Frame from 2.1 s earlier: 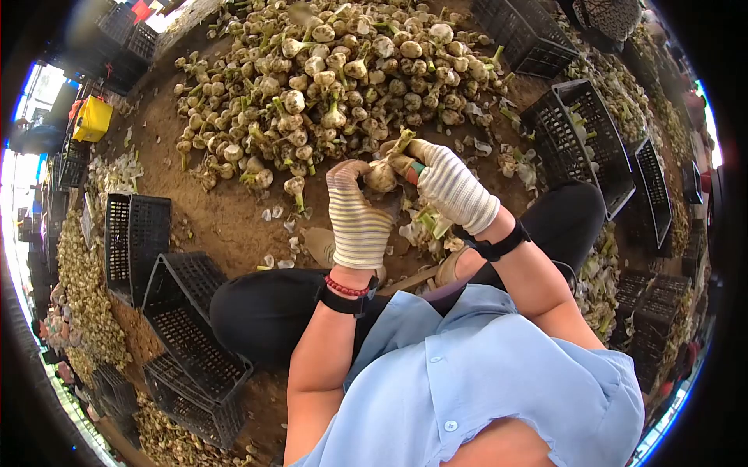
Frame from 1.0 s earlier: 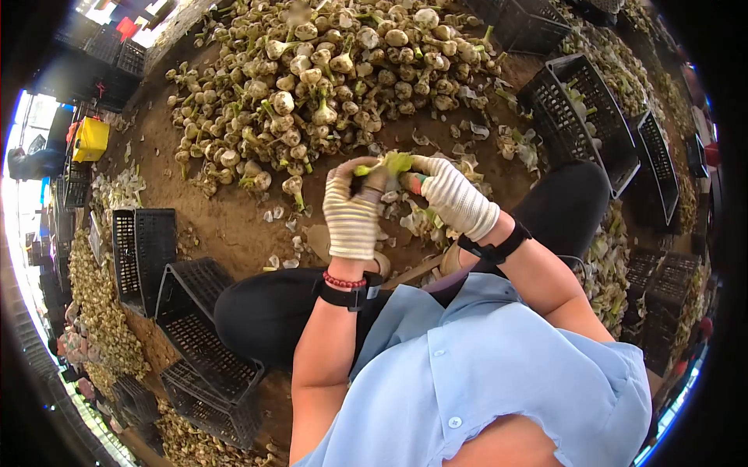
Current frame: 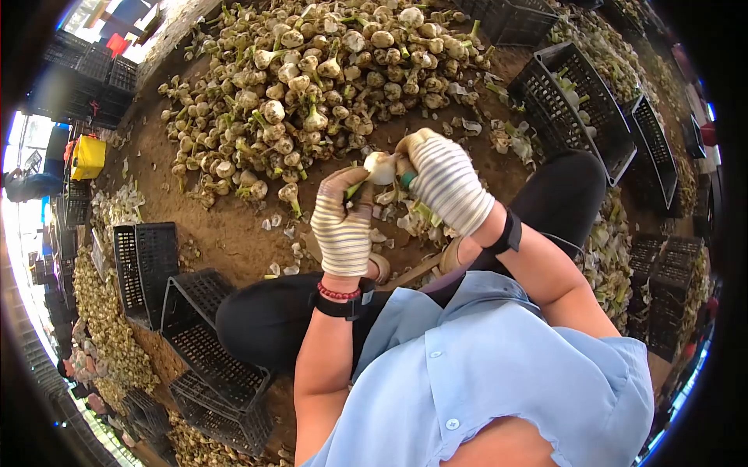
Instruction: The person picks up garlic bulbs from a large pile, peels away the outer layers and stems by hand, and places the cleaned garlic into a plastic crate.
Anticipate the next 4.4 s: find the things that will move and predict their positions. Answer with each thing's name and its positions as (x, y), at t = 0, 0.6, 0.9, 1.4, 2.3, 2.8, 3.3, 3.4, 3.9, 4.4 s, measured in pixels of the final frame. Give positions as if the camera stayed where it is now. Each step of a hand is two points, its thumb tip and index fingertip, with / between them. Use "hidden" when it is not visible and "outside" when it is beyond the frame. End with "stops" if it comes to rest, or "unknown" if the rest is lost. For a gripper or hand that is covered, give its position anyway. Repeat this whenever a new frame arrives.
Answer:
garlic bulb with short stem: (380, 168) (387, 165) (385, 164) (390, 162) (379, 174) (386, 178) (391, 176) (386, 170) (385, 178) (396, 175)
small green-handled knife: (404, 176) (409, 170) (408, 173) (428, 173) (411, 161) (408, 165) (417, 167) (412, 162) (410, 171) hidden
left hand: (370, 189)/(363, 175) (386, 190)/(381, 171) (382, 190)/(380, 175) (380, 183)/(375, 176) (399, 192)/(370, 156) (396, 193)/(375, 157) (409, 190)/(380, 155) (399, 187)/(371, 153) (403, 197)/(377, 167) (369, 171)/(370, 158)
right hand: (407, 161)/(407, 151) (403, 162)/(401, 152) (409, 162)/(413, 153) (416, 170)/(407, 138) (389, 148)/(377, 150) (392, 163)/(389, 164) (404, 175)/(394, 168) (402, 167)/(391, 155) (394, 169)/(393, 166) (424, 191)/(413, 188)

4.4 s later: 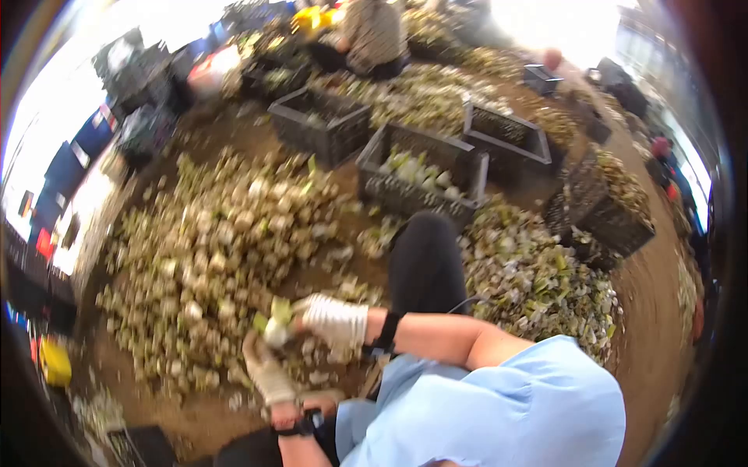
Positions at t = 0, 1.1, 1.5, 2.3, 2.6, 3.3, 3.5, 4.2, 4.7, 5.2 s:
garlic bulb with short stem: (276, 332) (268, 328) (266, 327) (275, 317) (264, 320) hidden hidden hidden hidden hidden
small green-handled knife: hidden (291, 336) (319, 282) (310, 308) (310, 324) (304, 154) (268, 303) hidden hidden hidden
left hand: (257, 337)/(258, 327) (279, 345)/(271, 333) (270, 347)/(264, 348) (271, 333)/(265, 330) (262, 338)/(256, 336) (267, 334)/(253, 322) (237, 346)/(226, 339) (233, 344)/(227, 337) (260, 333)/(257, 329) (277, 322)/(248, 308)
right hand: (296, 333)/(290, 335) (288, 329)/(283, 320) (308, 282)/(313, 280) (304, 310)/(284, 298) (307, 323)/(292, 319) (296, 165)/(294, 161) (276, 325)/(267, 300) (384, 257)/(384, 251) (334, 235)/(331, 223) (272, 288)/(264, 308)

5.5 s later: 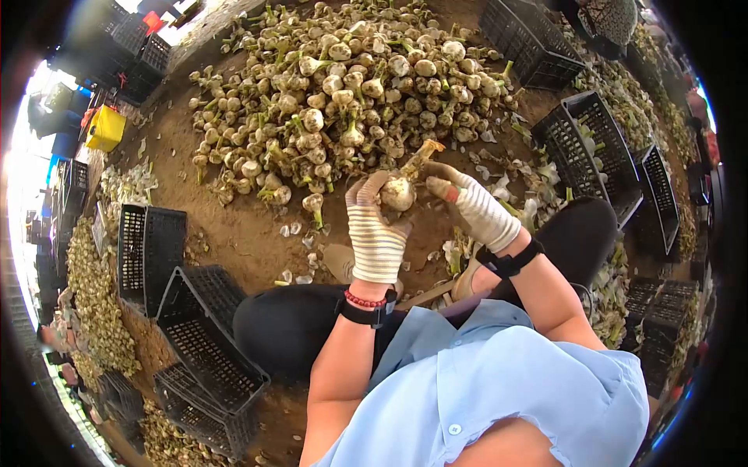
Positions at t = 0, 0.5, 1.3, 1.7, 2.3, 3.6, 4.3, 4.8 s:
garlic bulb with long thin stem: (399, 191) (417, 206) (440, 189) (441, 211) (443, 192) (441, 187) (451, 188) (435, 180)
small green-handled knife: (448, 189) (446, 192) (470, 211) (467, 210) (461, 208) (486, 204) (475, 219) (461, 236)
left hand: (413, 210)/(388, 176) (419, 218)/(405, 190) (422, 193)/(417, 187) (422, 202)/(421, 196) (445, 219)/(448, 206) (425, 204)/(419, 190) (433, 205)/(433, 193) (424, 193)/(419, 178)
right hand: (433, 180)/(416, 176) (426, 185)/(419, 177) (457, 209)/(444, 199) (482, 192)/(481, 189) (461, 200)/(462, 186) (487, 188)/(485, 186) (474, 203)/(477, 170) (454, 230)/(455, 193)

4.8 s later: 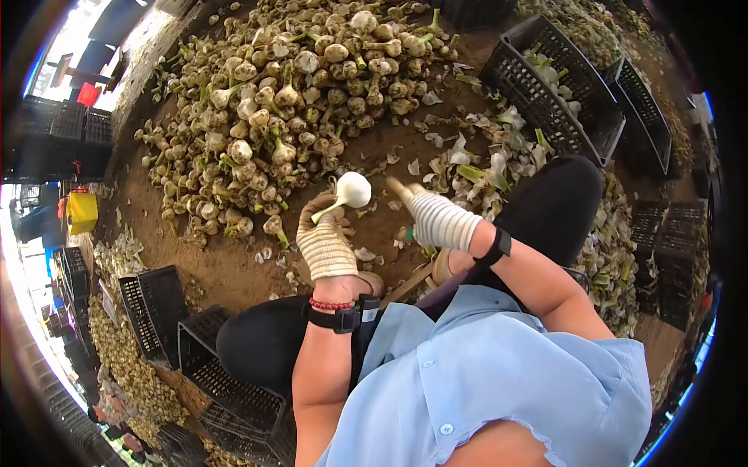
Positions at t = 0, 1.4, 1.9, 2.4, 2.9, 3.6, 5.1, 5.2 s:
garlic bulb with thick green stem: hidden (294, 163) (304, 215) (320, 217) (354, 210) (357, 222) hidden hidden
small green-handled knife: (409, 232) (327, 177) (322, 195) (355, 192) (398, 190) (408, 193) hidden hidden
left hand: (345, 208)/(333, 195) (301, 172)/(301, 159) (333, 230)/(288, 207) (345, 228)/(300, 209) (330, 205)/(323, 195) (351, 233)/(334, 217) (356, 188)/(341, 167) (354, 188)/(337, 168)
right hand: (398, 229)/(391, 186) (319, 173)/(308, 142) (294, 193)/(293, 189) (333, 201)/(329, 193) (372, 199)/(357, 197) (397, 192)/(390, 173) (418, 62)/(422, 56) (409, 66)/(418, 54)

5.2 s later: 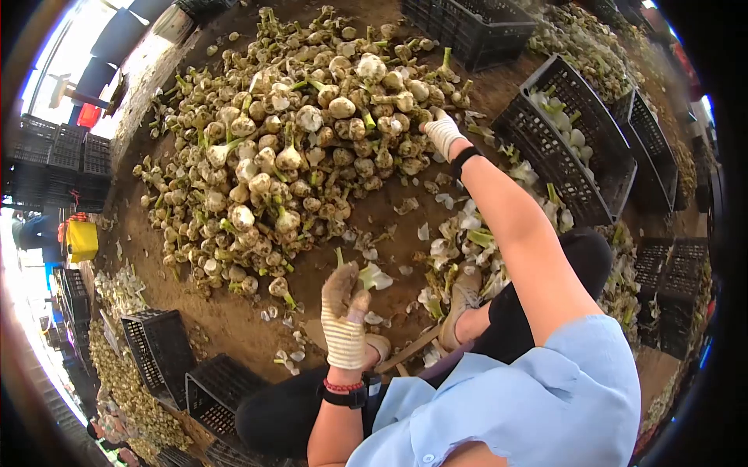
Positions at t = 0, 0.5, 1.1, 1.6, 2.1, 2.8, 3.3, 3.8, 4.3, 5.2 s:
garlic bulb with green stem: (428, 124) (410, 200) (329, 330) (339, 346) (349, 341) (381, 311) (352, 329) (351, 336) (363, 336) (376, 326)
small green-handled knife: hidden hidden (403, 292) (372, 338) (383, 331) hidden hidden (383, 345) (435, 277) (413, 321)
left hand: (367, 295)/(349, 269) (362, 290)/(343, 264) (357, 343)/(312, 324) (370, 345)/(316, 340) (378, 349)/(327, 331) (348, 302)/(342, 291) (312, 335)/(315, 318) (357, 354)/(339, 345) (352, 357)/(339, 347) (375, 350)/(377, 350)
right hand: (421, 123)/(431, 107) (417, 193)/(405, 197) (396, 298)/(391, 287) (353, 360)/(344, 319) (362, 342)/(354, 325) (400, 322)/(391, 310) (434, 289)/(423, 285) (374, 338)/(370, 318) (426, 266)/(429, 269) (406, 310)/(412, 298)

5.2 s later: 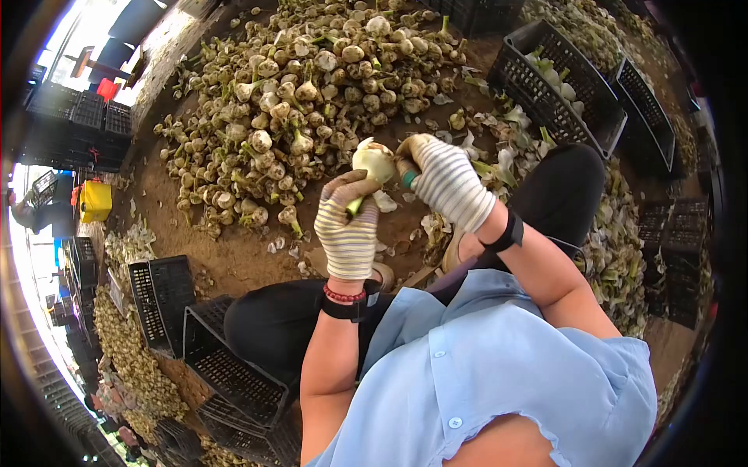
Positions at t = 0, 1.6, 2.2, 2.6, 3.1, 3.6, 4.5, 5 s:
garlic bulb with green stem: (373, 163) (380, 166) (376, 169) (437, 155) hidden hidden hidden hidden
small garlic bulb: (457, 120) (457, 120) (457, 120) (457, 120) (457, 120) (450, 113) (367, 186) (362, 198)
small green-handled knife: (408, 176) (385, 160) hidden hidden hidden hidden (394, 174) (399, 181)
left hand: (372, 197)/(374, 186) (355, 192)/(348, 180) (356, 192)/(352, 187) (394, 185)/(390, 159) (382, 199)/(363, 187) (411, 189)/(409, 181) (385, 199)/(357, 177) (386, 211)/(337, 187)
right hand: (401, 162)/(406, 154) (373, 145)/(371, 130) (400, 160)/(408, 142) (446, 171)/(428, 134) (551, 70)/(546, 63) (454, 107)/(454, 101) (370, 172)/(354, 159) (379, 181)/(369, 179)

